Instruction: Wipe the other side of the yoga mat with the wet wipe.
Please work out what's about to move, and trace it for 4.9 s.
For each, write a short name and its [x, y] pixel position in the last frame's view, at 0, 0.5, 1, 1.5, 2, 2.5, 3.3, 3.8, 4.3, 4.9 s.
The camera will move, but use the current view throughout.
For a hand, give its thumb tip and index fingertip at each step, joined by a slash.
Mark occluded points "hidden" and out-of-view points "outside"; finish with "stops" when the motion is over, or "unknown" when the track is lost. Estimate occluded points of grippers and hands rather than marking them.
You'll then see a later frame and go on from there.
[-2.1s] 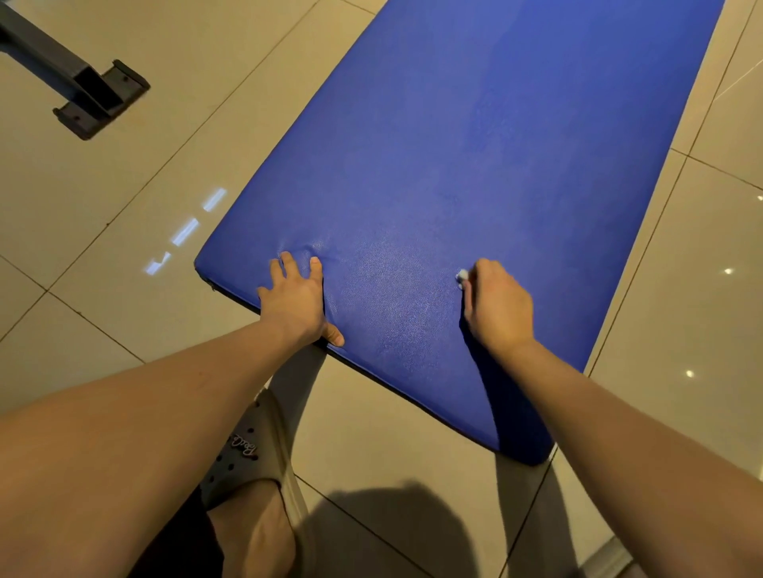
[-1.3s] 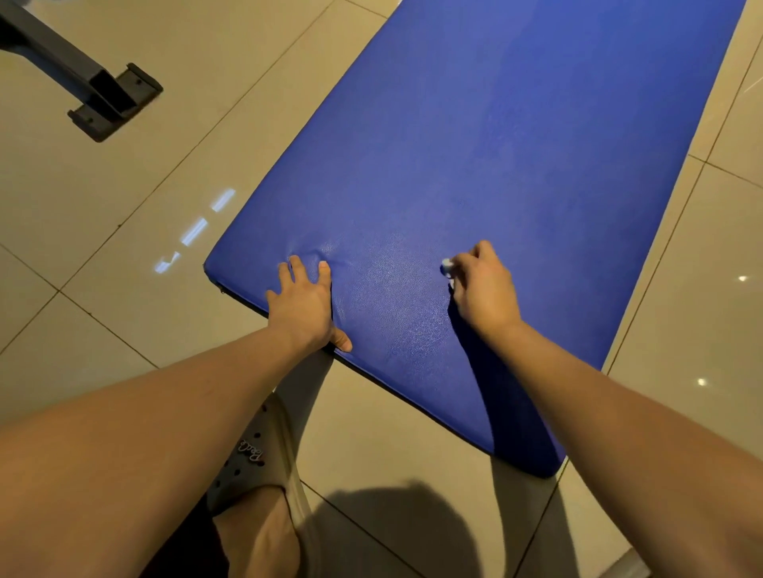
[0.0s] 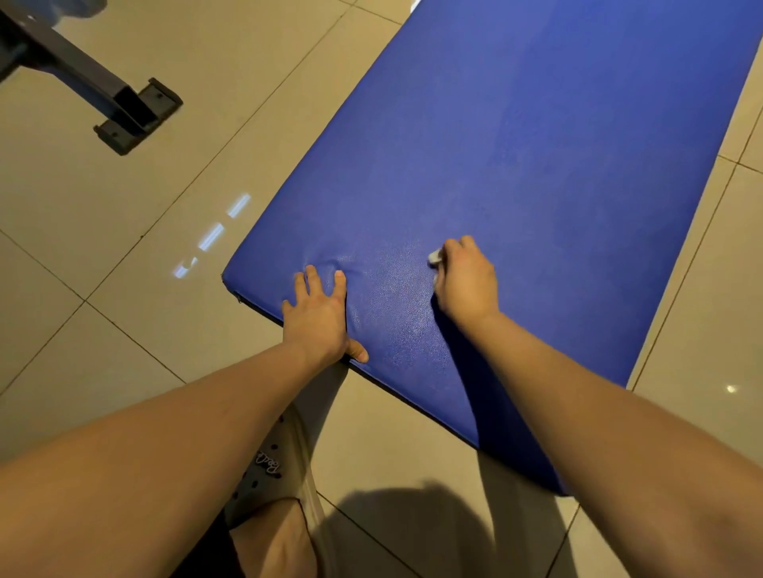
crumpled white wet wipe: [435, 257] [423, 267] [380, 305] [341, 350] [360, 317] [413, 332] [524, 359] [467, 364] [442, 369] [468, 409]
left hand: [372, 352]/[337, 268] [373, 351]/[339, 268] [336, 352]/[338, 267] [335, 345]/[338, 267] [334, 341]/[337, 267] [325, 323]/[335, 268] [324, 325]/[334, 270] [327, 328]/[335, 269] [333, 329]/[336, 271] [333, 340]/[336, 276]
right hand: [447, 265]/[441, 265] [430, 263]/[437, 267] [389, 310]/[390, 306] [353, 360]/[356, 359] [378, 357]/[369, 338] [429, 357]/[419, 347] [535, 364]/[533, 374] [476, 371]/[477, 380] [444, 374]/[446, 379] [467, 415]/[467, 419]

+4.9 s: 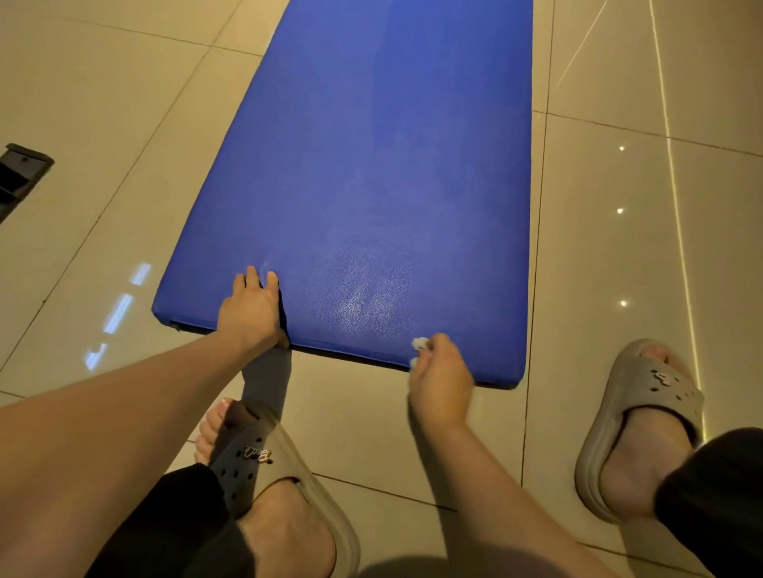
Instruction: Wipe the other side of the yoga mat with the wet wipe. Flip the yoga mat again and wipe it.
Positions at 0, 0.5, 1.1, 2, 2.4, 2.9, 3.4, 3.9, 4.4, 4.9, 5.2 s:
blue yoga mat: [379, 131] [379, 131] [379, 131] [379, 131] [379, 131] [379, 131] [379, 131] [379, 131] [376, 88] [377, 65] outside
crumpled white wet wipe: [421, 346] [505, 362] [510, 366] [521, 358] [398, 343] [385, 329] [430, 352] [388, 360] [434, 397] hidden hidden
left hand: [286, 336]/[270, 277] [289, 340]/[270, 280] [373, 353]/[302, 299] [364, 351]/[298, 312] [364, 348]/[296, 298] [348, 359]/[300, 299] [347, 361]/[306, 298] [298, 335]/[304, 305] [304, 323]/[296, 340] [271, 279]/[280, 309] [274, 186]/[296, 209]
right hand: [422, 351]/[423, 354] [507, 364]/[507, 366] [511, 369]/[516, 368] [523, 358]/[522, 363] [405, 346]/[410, 343] [383, 336]/[391, 328] [426, 348]/[443, 353] [401, 355]/[397, 364] [438, 379]/[429, 384] [469, 264]/[475, 283] outside

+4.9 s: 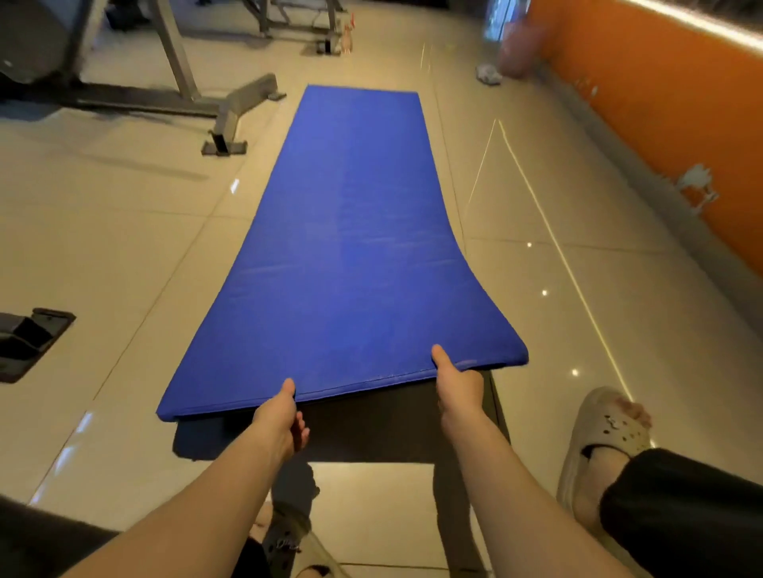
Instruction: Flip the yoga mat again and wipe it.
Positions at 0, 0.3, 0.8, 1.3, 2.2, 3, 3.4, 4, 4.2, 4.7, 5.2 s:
blue yoga mat: [354, 232] [347, 190] [472, 188] [519, 260] [626, 287] [663, 284] [643, 305] [732, 347] [701, 359] stops
crumpled white wet wipe: hidden hidden hidden [749, 400] [759, 488] outside outside [690, 514] [681, 510] [673, 506] [661, 504]
left hand: [293, 381]/[301, 405] [312, 313]/[321, 325] [458, 297]/[466, 308] [542, 423]/[544, 424] [599, 476]/[576, 529] [542, 456]/[511, 461] [546, 471]/[516, 471] [535, 533]/[520, 522] [549, 507]/[524, 486] [509, 507]/[505, 436] [509, 505]/[509, 436]
right hand: [436, 346]/[443, 359] [469, 206]/[473, 216] [750, 200]/outside outside/[762, 357] [756, 446]/[755, 453] outside outside [703, 489]/[695, 485] [707, 511]/[710, 494] [668, 528]/[670, 499] [661, 503]/[664, 505]

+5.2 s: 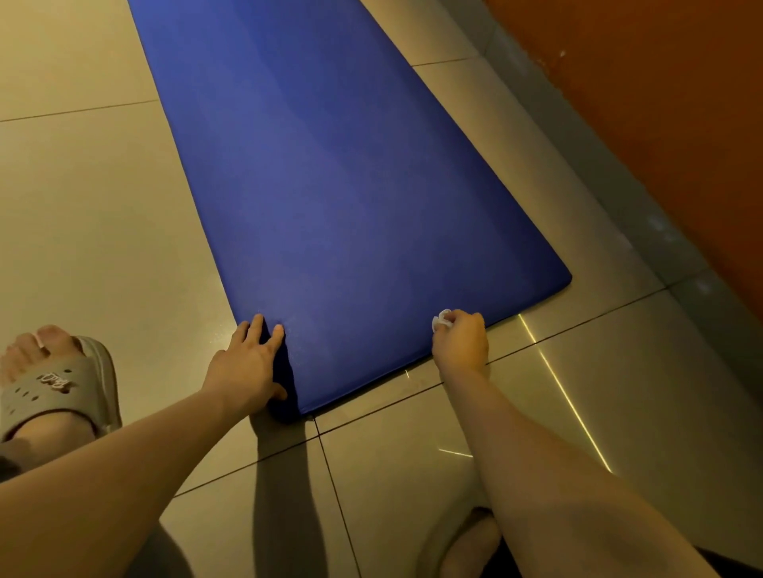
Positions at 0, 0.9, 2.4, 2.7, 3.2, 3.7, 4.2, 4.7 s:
crumpled white wet wipe: [442, 319] [413, 347] [377, 353] [420, 326] [420, 324] [333, 373] [303, 392] [352, 365]
left hand: [293, 384]/[283, 316] [292, 385]/[282, 316] [299, 410]/[279, 349] [295, 412]/[281, 348] [297, 408]/[282, 347] [297, 407]/[280, 347] [295, 411]/[276, 349] [284, 410]/[259, 350]
right hand: [440, 319]/[447, 318] [413, 346]/[419, 349] [378, 351]/[376, 347] [421, 328]/[419, 329] [423, 326]/[424, 323] [336, 373]/[336, 371] [301, 391]/[301, 385] [349, 367]/[351, 366]

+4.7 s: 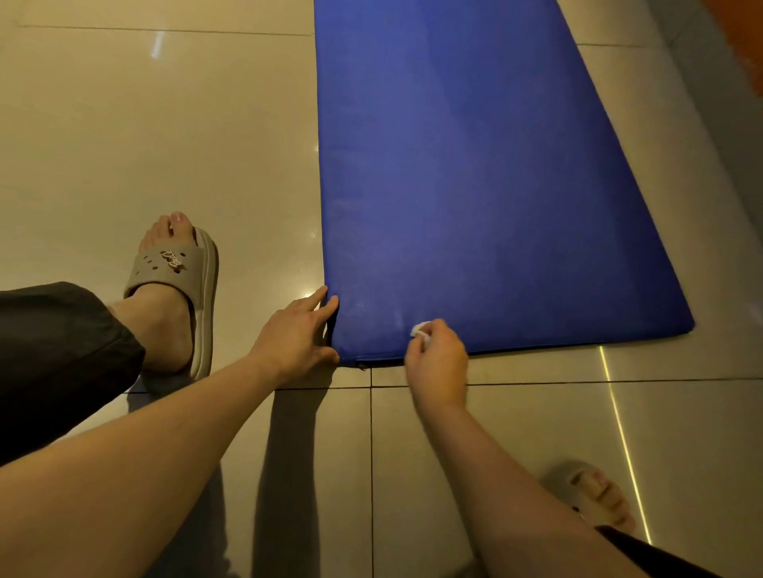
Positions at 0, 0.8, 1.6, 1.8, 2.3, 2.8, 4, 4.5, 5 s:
crumpled white wet wipe: [421, 333] [362, 329] [427, 311] [378, 323] [351, 320] [342, 315] [340, 323] [329, 244] hidden
left hand: [346, 351]/[340, 290] [347, 346]/[334, 291] [346, 349]/[333, 290] [345, 349]/[331, 290] [342, 343]/[325, 307] [339, 311]/[335, 312] [341, 340]/[345, 335] [336, 240]/[327, 244] [347, 304]/[353, 300]
right hand: [418, 334]/[419, 333] [360, 327]/[360, 328] [429, 319]/[438, 311] [382, 327]/[386, 316] [353, 313]/[360, 307] [392, 309]/[398, 227] stops

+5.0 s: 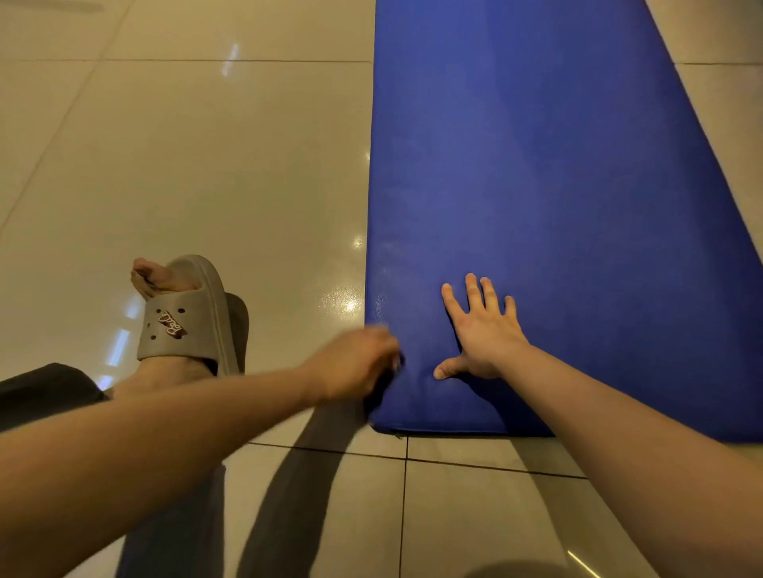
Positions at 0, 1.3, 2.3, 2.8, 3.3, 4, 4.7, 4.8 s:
crumpled white wet wipe: hidden [413, 402] [418, 349] [442, 379] [433, 314] [444, 311] [461, 311] [482, 382]
left hand: [386, 363]/[393, 357] [411, 405]/[406, 402] [410, 354]/[411, 345] [429, 396]/[437, 376] [423, 310]/[419, 313] [429, 304]/[433, 309] [447, 305]/[450, 308] [471, 381]/[474, 373]
right hand: [431, 374]/[449, 282] [430, 372]/[448, 281] [431, 373]/[448, 280] [463, 380]/[468, 279] [490, 393]/[520, 292] stops

